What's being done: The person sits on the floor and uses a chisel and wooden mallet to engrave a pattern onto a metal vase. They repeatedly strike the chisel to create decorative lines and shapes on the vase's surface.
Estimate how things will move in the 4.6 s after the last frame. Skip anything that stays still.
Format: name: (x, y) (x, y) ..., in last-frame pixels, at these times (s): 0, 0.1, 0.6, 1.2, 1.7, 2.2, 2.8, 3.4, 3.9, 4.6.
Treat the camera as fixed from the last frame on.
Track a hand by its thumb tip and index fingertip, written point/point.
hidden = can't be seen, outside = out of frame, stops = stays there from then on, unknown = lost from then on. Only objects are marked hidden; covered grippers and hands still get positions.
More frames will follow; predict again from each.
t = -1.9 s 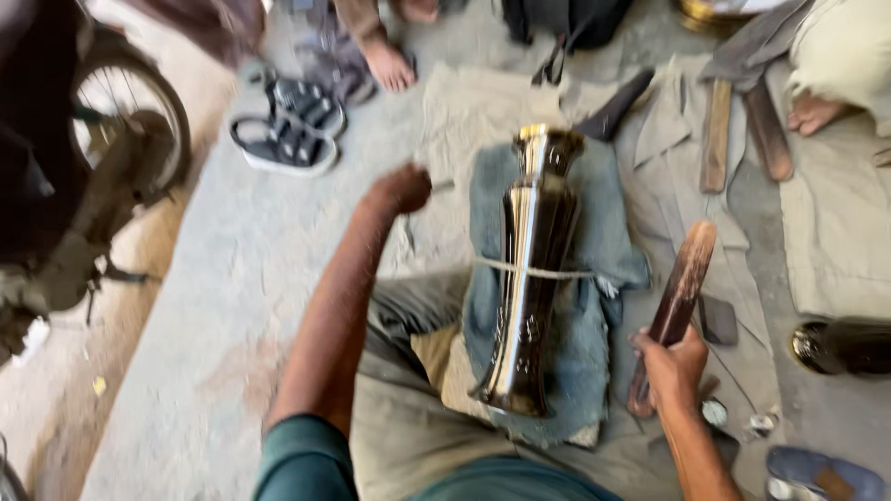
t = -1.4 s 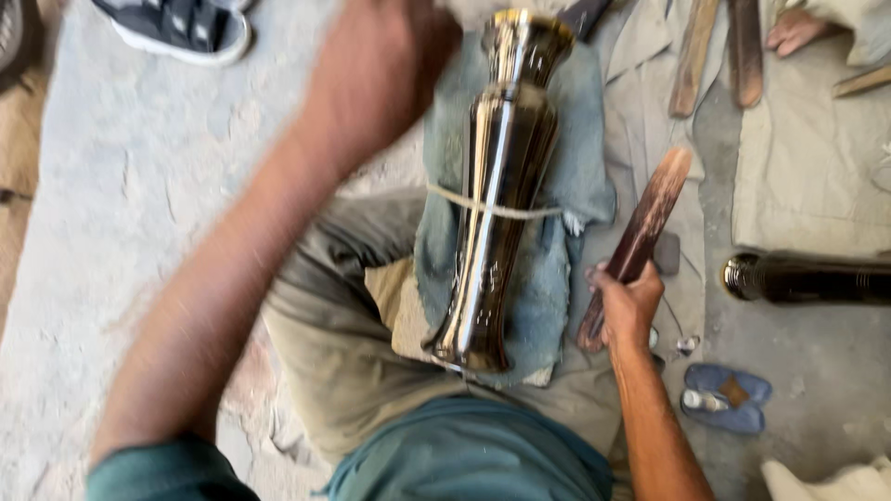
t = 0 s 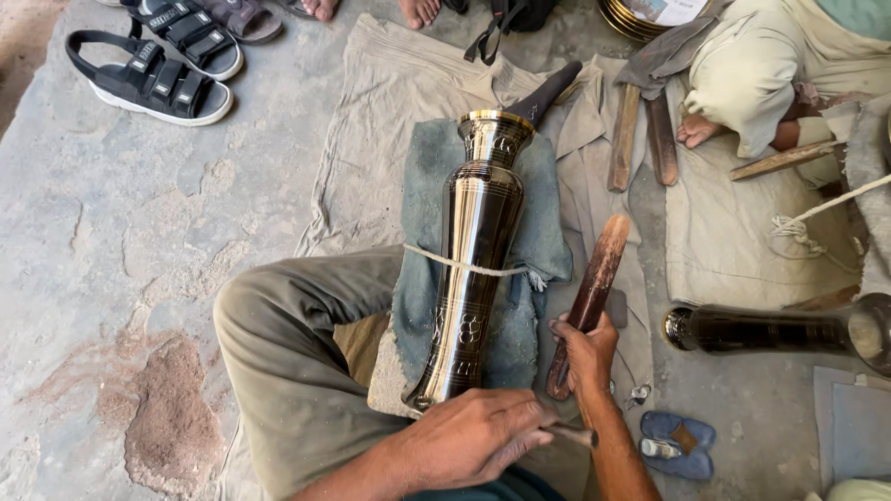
small metal chisel: (568, 433) (566, 427) (522, 275) (449, 163) (447, 128) (427, 103) hidden hidden hidden (413, 266)
wooden mallet stick: (590, 299) (592, 302) (593, 301) (579, 287) (577, 289) (570, 283) (568, 283) (568, 289) (569, 296) (587, 302)
left hand: (546, 446)/(550, 421) (545, 443)/(547, 418) (507, 294)/(504, 270) (433, 179)/(430, 161) (424, 155)/(421, 134) (406, 130)/(400, 110) (414, 137)/(376, 78) (406, 31)/outside (405, 27)/(395, 1) (391, 285)/(404, 264)
right hand: (554, 320)/(569, 310) (556, 321)/(570, 311) (556, 319)/(573, 308) (541, 304)/(556, 293) (543, 306)/(557, 296) (537, 301)/(550, 292) (539, 298)/(551, 288) (537, 306)/(549, 296) (536, 320)/(546, 313) (551, 321)/(563, 310)

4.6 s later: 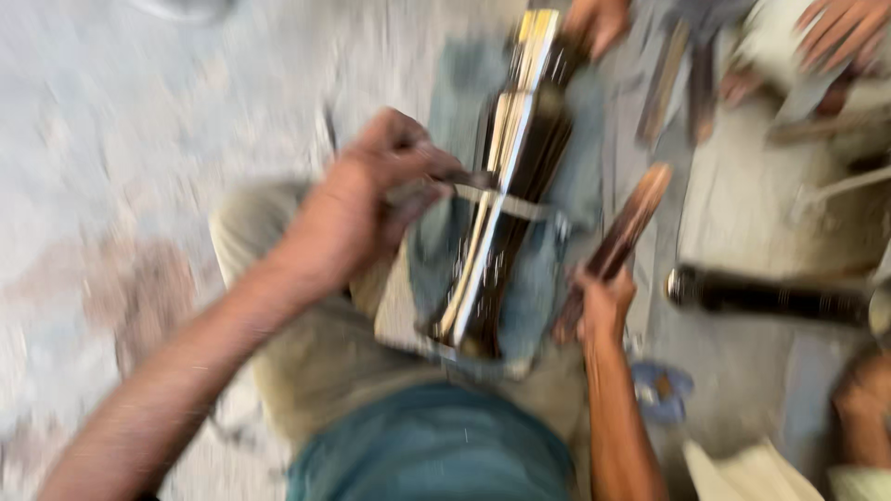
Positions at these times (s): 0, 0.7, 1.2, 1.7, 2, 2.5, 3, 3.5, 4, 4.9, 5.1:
small metal chisel: (466, 178) (473, 191) (475, 189) (460, 205) (462, 207) (478, 201) (466, 203) (453, 215) (449, 227) (489, 226) (502, 225)
wooden mallet stick: (615, 248) (710, 238) (698, 183) (606, 175) (551, 170) (657, 148) (649, 132) (569, 161) (582, 173) (607, 196) (625, 209)
left hand: (440, 197)/(457, 174) (479, 231)/(479, 202) (482, 231)/(469, 180) (471, 243)/(467, 213) (475, 243)/(469, 205) (486, 238)/(480, 187) (484, 238)/(463, 201) (480, 238)/(454, 228) (478, 244)/(447, 242) (503, 255)/(486, 221) (507, 257)/(498, 217)
right hand: (574, 262)/(588, 253) (657, 261)/(689, 207) (646, 209)/(664, 165) (647, 123)/(641, 73) (611, 218)/(600, 170) (676, 174)/(668, 142) (647, 150)/(628, 121) (649, 159)/(626, 130) unknown

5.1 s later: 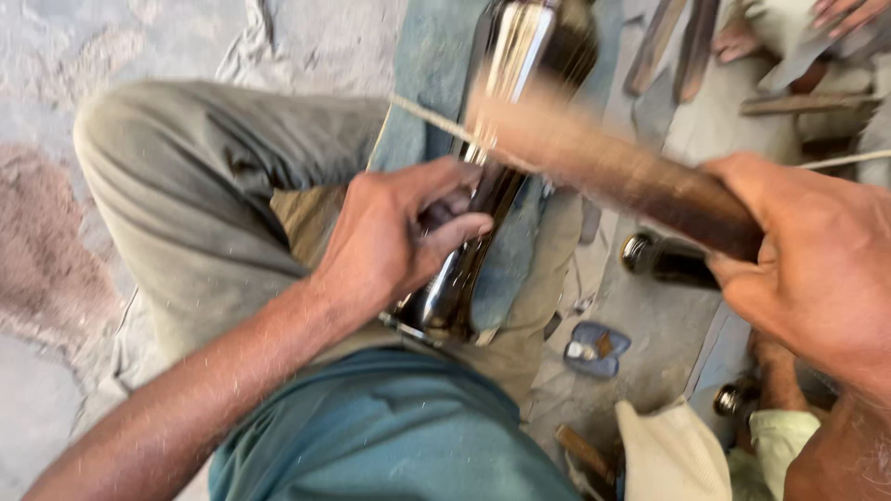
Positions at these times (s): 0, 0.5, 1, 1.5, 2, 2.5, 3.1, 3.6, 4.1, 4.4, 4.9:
small metal chisel: (482, 184) (511, 228) (500, 262) (512, 252) (525, 281) (523, 288) (459, 205) (455, 210) (513, 229) (529, 251) (546, 296)
wooden mallet stick: (640, 178) (635, 270) (692, 360) (660, 397) (593, 351) (595, 349) (673, 350) (721, 209) (642, 240) (623, 298) (620, 360)
left hand: (484, 228)/(478, 172) (494, 254)/(528, 204) (462, 271)/(513, 251) (474, 273)/(524, 252) (495, 263)/(550, 271) (508, 257)/(538, 275) (464, 243)/(455, 205) (471, 247)/(457, 210) (493, 259)/(511, 218) (508, 273)/(546, 232) (531, 300)/(574, 284)
right hand: (695, 220)/(706, 171) (631, 312)/(648, 297) (584, 339)/(602, 335) (570, 346)/(603, 352) (515, 375)/(537, 366) (530, 375)/(548, 373) (626, 349)/(664, 325) (644, 236)/(664, 207) (638, 286)/(650, 264) (624, 337)/(649, 316) (543, 362)/(567, 355)

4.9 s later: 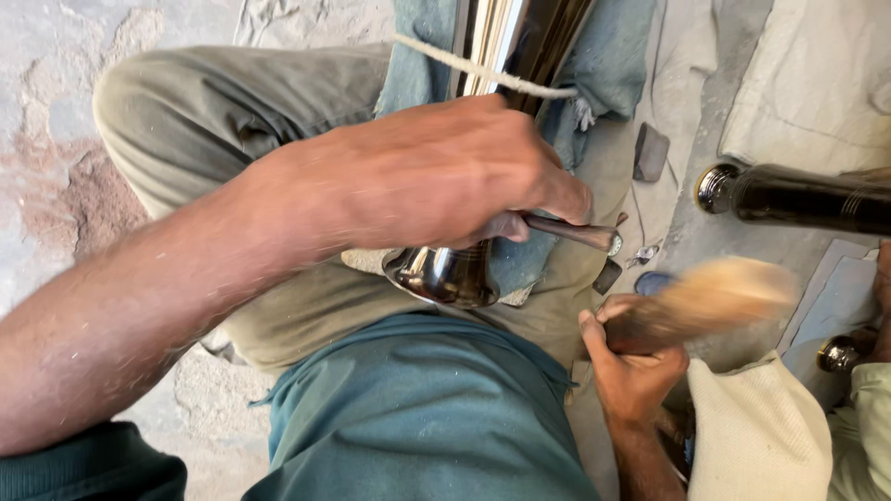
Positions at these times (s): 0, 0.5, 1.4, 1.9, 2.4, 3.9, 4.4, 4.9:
small metal chisel: (571, 232) (425, 239) (535, 166) (554, 184) (505, 121) (494, 95) (561, 163) (577, 168)
wooden mallet stick: (689, 309) (556, 254) (731, 276) (844, 321) (858, 266) (701, 75) (785, 210) (807, 257)
shiny engraved metal vase: (504, 77) (494, 78) (520, 38) stops
left hand: (550, 239)/(609, 214) (456, 250)/(436, 223) (494, 209)/(546, 142) (506, 217)/(591, 167) (480, 175)/(522, 87) (497, 151)/(485, 70) (524, 197)/(570, 138) (543, 197)/(630, 136)
right hand: (593, 314)/(621, 305) (491, 310)/(511, 274) (612, 351)/(658, 275) (645, 321)/(678, 321) (723, 233)/(764, 232) (751, 98)/(792, 22) (732, 248)/(768, 236) (662, 276)/(699, 269)

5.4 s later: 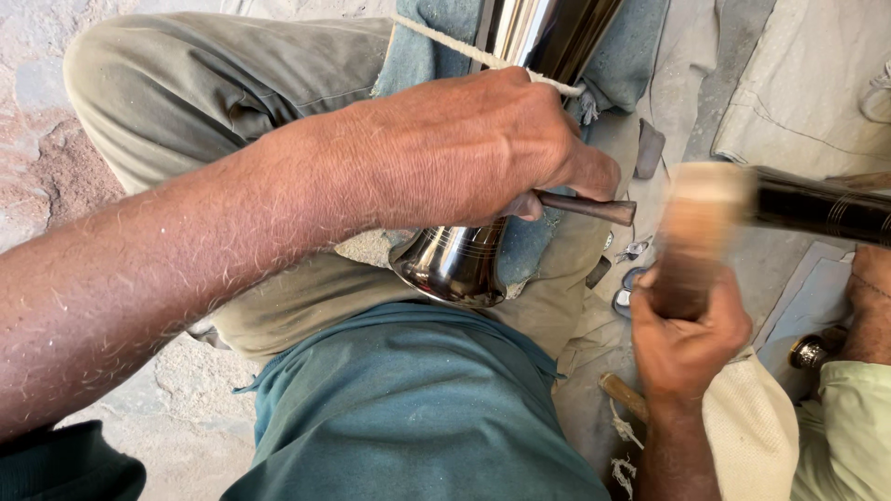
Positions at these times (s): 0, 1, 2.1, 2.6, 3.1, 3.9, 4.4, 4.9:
small metal chisel: (582, 206) (454, 129) (562, 154) (576, 200) (544, 261) (539, 348) stops
wooden mallet stick: (693, 250) (852, 76) (722, 150) (751, 239) (595, 277) (542, 282) stops
left hand: (540, 217)/(619, 178) (488, 162)/(443, 139) (541, 197)/(577, 139) (539, 211)/(589, 176) (571, 294)/(607, 267) (510, 361)/(541, 342) (508, 365)/(542, 341) (508, 368)/(532, 342)
right hand: (642, 277)/(669, 268) (769, 161)/(801, 118) (703, 236)/(722, 196) (641, 285)/(662, 276) (558, 302)/(598, 273) (534, 57)/outside (518, 34)/outside unknown

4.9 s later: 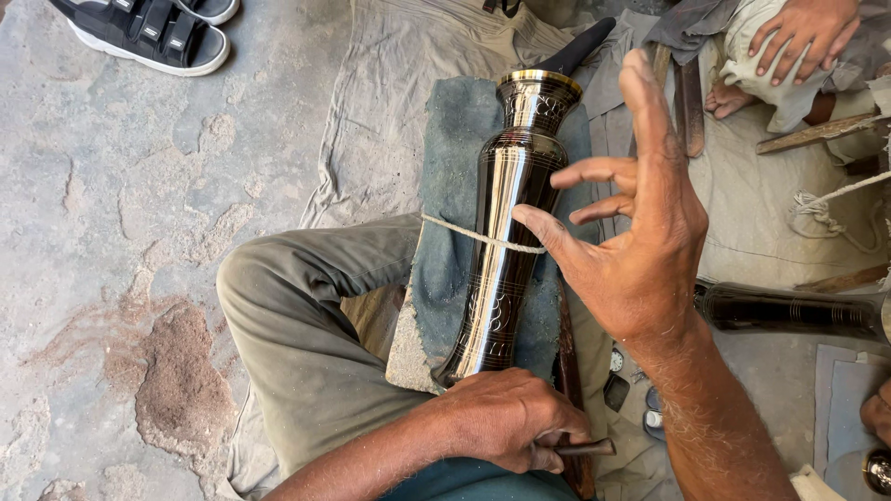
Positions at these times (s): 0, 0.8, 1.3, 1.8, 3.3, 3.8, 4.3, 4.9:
small metal chisel: (578, 448) (581, 455) (579, 450) (581, 452) (589, 457) (524, 284) (574, 304) (589, 319)
wooden mallet stick: (568, 376) (568, 376) (568, 376) (568, 376) (568, 376) (572, 388) (705, 363) (692, 370)
left hand: (557, 477)/(573, 450) (557, 485)/(569, 455) (554, 480)/(573, 451) (557, 485)/(574, 452) (564, 483)/(587, 451) (517, 319)/(507, 296) (558, 325)/(602, 288) (564, 336)/(617, 309)
right hand: (522, 216)/(640, 91) (516, 333)/outside (510, 200)/(618, 63) outside (529, 144)/(593, 10) (551, 443)/(592, 371) (615, 426)/(642, 390) (628, 414)/(650, 408)

